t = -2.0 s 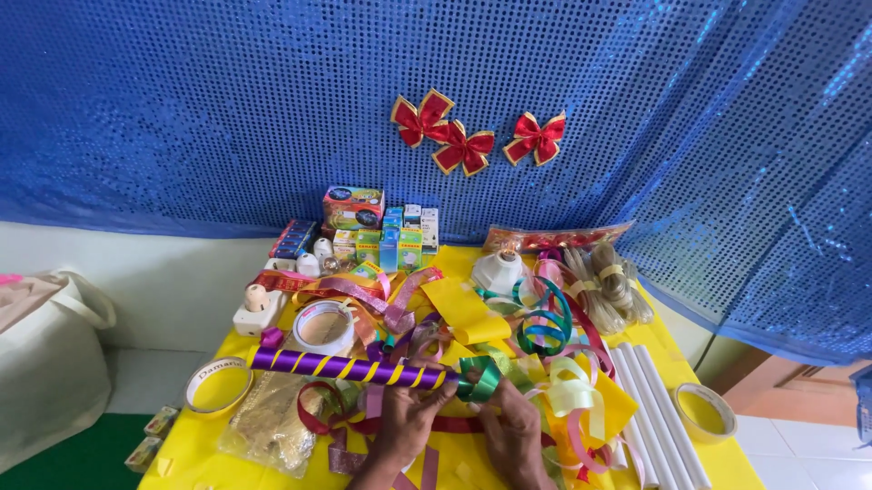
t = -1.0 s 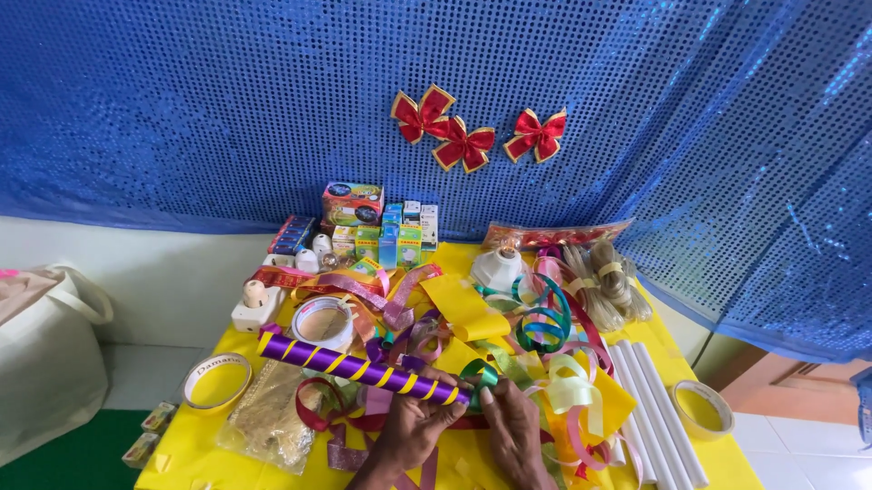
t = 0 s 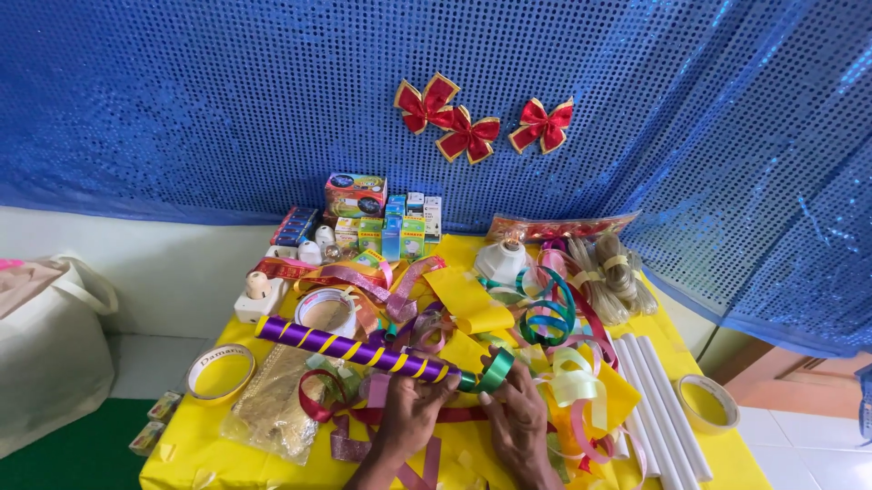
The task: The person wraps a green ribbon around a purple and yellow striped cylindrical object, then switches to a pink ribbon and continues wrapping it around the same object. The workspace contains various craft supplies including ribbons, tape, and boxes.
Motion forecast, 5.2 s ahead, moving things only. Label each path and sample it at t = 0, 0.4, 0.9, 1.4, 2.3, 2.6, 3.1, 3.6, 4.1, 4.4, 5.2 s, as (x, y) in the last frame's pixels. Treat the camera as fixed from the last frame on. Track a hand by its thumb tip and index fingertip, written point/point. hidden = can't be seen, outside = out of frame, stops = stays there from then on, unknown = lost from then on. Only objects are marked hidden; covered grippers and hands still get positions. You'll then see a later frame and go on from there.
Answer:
purple and yellow striped tube: (357, 351) (361, 350) (372, 339) (361, 344) (359, 346) (364, 346) (364, 345) (365, 346) (363, 347) stops
green satin ribbon: (493, 372) (491, 372) (473, 375) (461, 375) (458, 372) (460, 374) (461, 374) (461, 373) (461, 375) (463, 376) (455, 373)
left hand: (456, 377)/(449, 365) (461, 384)/(449, 356) (461, 384)/(447, 351) (447, 370)/(441, 365) (444, 367)/(437, 360) (448, 371)/(440, 358) (448, 372)/(441, 355) (447, 370)/(440, 350) (447, 371)/(439, 351) (448, 372)/(440, 358) (440, 362)/(437, 356)

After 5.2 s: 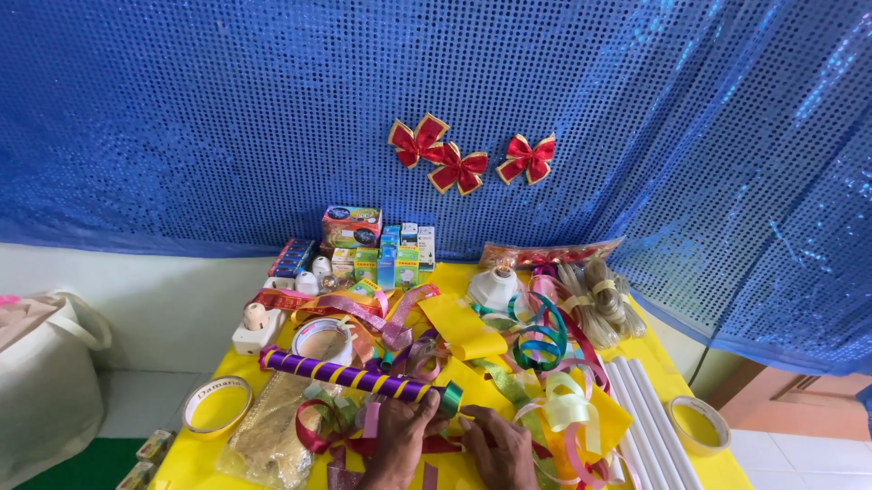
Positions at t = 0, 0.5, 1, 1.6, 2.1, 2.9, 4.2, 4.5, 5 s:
purple and yellow striped tube: (354, 378) (360, 378) (356, 380) (356, 385) (356, 382) (349, 396) stops
left hand: (435, 390)/(432, 384) (440, 395)/(434, 384) (442, 400)/(433, 379) (445, 406)/(434, 383) (444, 405)/(433, 381) (449, 410)/(440, 392) (438, 399)/(435, 388) stops
right hand: (462, 421)/(461, 412) (463, 420)/(464, 416) (468, 421)/(466, 422) (468, 419)/(469, 420) (470, 417)/(467, 421) (467, 424)/(475, 414) (458, 426)/(455, 437) (465, 421)/(472, 430) (460, 428)/(472, 451)

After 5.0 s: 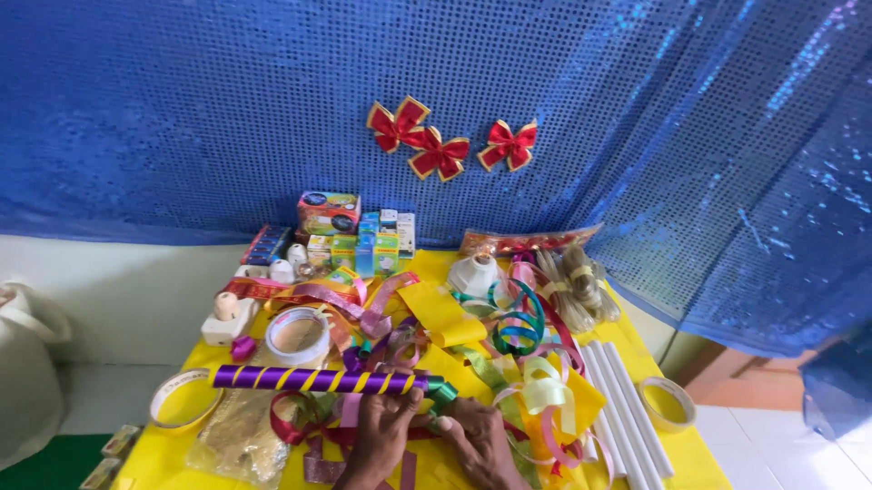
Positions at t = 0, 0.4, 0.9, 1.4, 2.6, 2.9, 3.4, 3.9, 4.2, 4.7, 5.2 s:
purple and yellow striped tube: (322, 381) (326, 377) (332, 380) (335, 373) stops
green satin ribbon: (440, 392) (438, 393) (447, 386) (444, 395) (430, 399) (440, 398) (440, 405) (443, 406) (440, 415) stops
left hand: (422, 390)/(423, 375) (418, 392)/(409, 374) (430, 397)/(417, 373) (431, 398)/(422, 374) (424, 393)/(411, 379) (433, 401)/(417, 381) (434, 403)/(420, 376) (431, 401)/(428, 382) (432, 398)/(426, 395) (429, 398)/(421, 378) (426, 394)/(421, 383)
right hand: (440, 415)/(451, 437) (437, 417)/(419, 421) (445, 403)/(454, 401) (446, 403)/(454, 415) (431, 419)/(439, 424) (441, 412)/(457, 388) (433, 417)/(442, 396) stops

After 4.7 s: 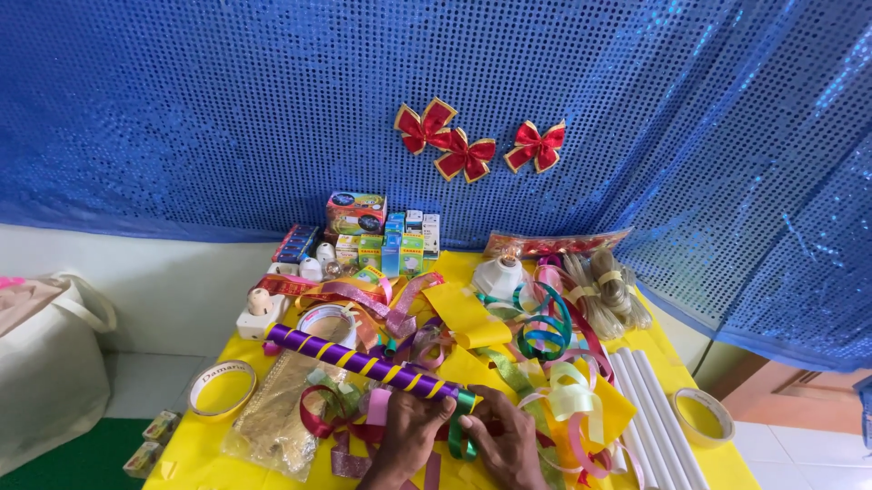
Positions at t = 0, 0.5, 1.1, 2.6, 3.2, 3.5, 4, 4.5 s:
purple and yellow striped tube: (364, 363) (360, 366) (346, 376) (358, 372) (362, 369) (373, 364) (367, 374) (366, 375)
green satin ribbon: (463, 414) (461, 411) (456, 407) (478, 411) (496, 403) (498, 395) (495, 391) (484, 391)
left hand: (454, 397)/(446, 377) (452, 393)/(446, 383) (444, 388)/(439, 379) (456, 394)/(440, 367) (461, 402)/(450, 382) (465, 404)/(447, 373) (470, 414)/(462, 398) (469, 411)/(460, 398)
right hand: (462, 416)/(470, 392) (462, 415)/(467, 391) (464, 409)/(460, 404) (460, 415)/(462, 417) (476, 404)/(479, 399) (485, 401)/(480, 396) (484, 400)/(484, 409) (484, 400)/(481, 405)

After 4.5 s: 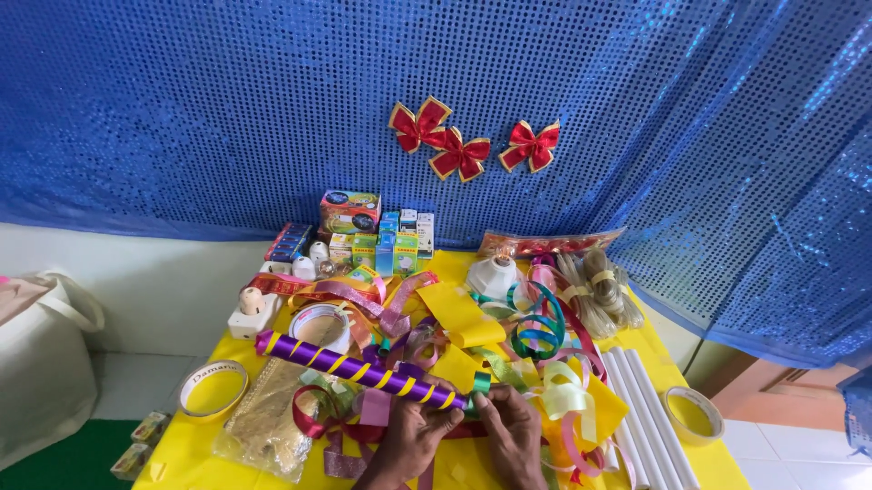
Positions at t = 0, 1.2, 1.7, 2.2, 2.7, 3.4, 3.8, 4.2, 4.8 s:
purple and yellow striped tube: (361, 373) (364, 392) (364, 415) (352, 408) (345, 377) (356, 378) stops
green satin ribbon: (478, 389) (479, 396) (477, 400) (472, 403) (455, 387) (465, 398) (463, 395) (465, 398) (468, 402)
left hand: (463, 409)/(454, 395) (469, 418)/(460, 401) (475, 425)/(463, 408) (463, 416)/(452, 395) (446, 391)/(432, 366) (455, 401)/(443, 372) (456, 403)/(442, 370) (456, 402)/(445, 379) (462, 410)/(451, 392)
right hand: (479, 398)/(476, 403) (480, 395)/(480, 407) (479, 396)/(482, 404) (486, 389)/(470, 396) (454, 411)/(467, 403) (463, 408)/(474, 402) (468, 410)/(475, 408) (468, 411)/(475, 411) (474, 404)/(476, 401)

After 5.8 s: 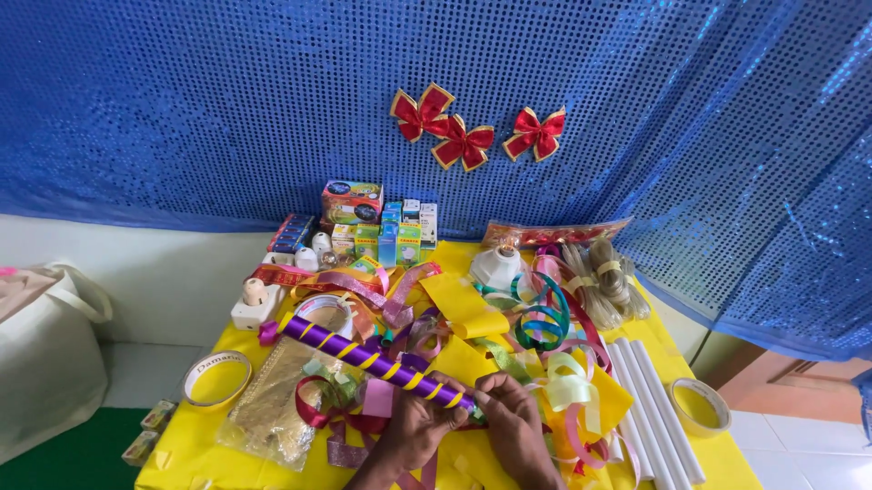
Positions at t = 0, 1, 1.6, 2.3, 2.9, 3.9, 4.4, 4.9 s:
purple and yellow striped tube: (376, 363) (372, 349) (370, 352) (373, 363) (389, 339) (389, 420) (417, 420) (567, 363)
green satin ribbon: (477, 411) (470, 392) (469, 391) (478, 390) (498, 351) (466, 342) (514, 451) hidden
left hand: (468, 409)/(460, 391) (442, 377)/(444, 368) (438, 382)/(437, 364) (441, 381)/(441, 367) (419, 343)/(415, 330) (435, 405)/(436, 379) (462, 438)/(463, 409) (535, 412)/(529, 385)
right hand: (478, 394)/(481, 394) (465, 401)/(466, 384) (463, 401)/(464, 380) (471, 398)/(472, 379) (500, 359)/(500, 336) (537, 450)/(528, 447) (516, 482)/(525, 463) (561, 451)/(575, 435)

